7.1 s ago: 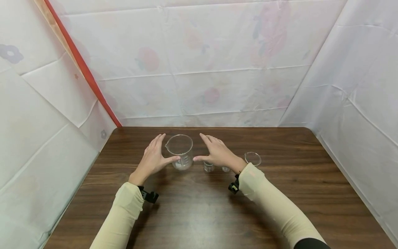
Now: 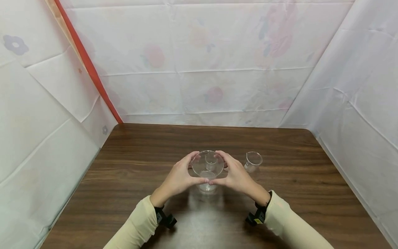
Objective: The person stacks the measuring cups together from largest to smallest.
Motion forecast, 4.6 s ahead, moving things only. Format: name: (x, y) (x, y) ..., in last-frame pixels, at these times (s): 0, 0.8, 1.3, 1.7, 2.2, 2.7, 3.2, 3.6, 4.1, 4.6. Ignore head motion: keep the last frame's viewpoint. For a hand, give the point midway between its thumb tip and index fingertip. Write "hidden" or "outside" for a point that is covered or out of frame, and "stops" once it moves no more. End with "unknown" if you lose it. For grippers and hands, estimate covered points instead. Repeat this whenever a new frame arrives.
large glass beaker: (208, 171) (211, 176) stops
left hand: (199, 167) (203, 173) (205, 174) stops
right hand: (207, 168) (211, 173) (212, 174) unknown

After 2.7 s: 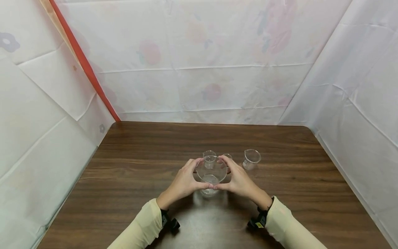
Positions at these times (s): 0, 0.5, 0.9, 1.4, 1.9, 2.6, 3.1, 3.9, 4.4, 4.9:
right hand: (211, 173) (211, 173) (211, 173) (216, 172) (221, 168) (231, 155) (239, 152) (244, 155) stops

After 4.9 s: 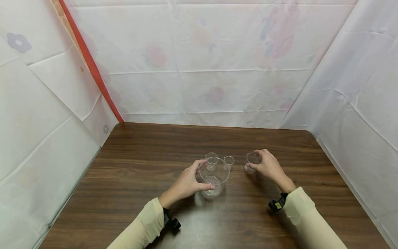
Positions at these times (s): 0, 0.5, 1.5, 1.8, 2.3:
medium glass beaker: (252, 162) (252, 160) (252, 154) (252, 151) (247, 147)
right hand: (246, 158) (246, 157) (246, 151) (245, 148) (239, 144)

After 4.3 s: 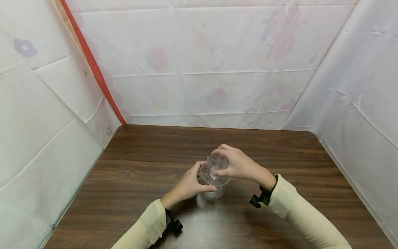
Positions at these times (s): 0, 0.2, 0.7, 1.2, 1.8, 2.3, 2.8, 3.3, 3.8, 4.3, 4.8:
medium glass beaker: (217, 166) (216, 167) (215, 170) (214, 172) (213, 174) (212, 176) (212, 177) (212, 178) (213, 179) stops
right hand: (207, 165) (206, 166) (205, 170) (204, 172) (204, 173) (204, 175) (204, 176) (204, 177) stops

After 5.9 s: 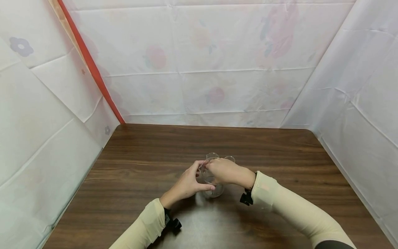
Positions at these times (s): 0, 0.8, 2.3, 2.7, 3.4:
right hand: (202, 180) (203, 180) (206, 166) (212, 156) (212, 154)

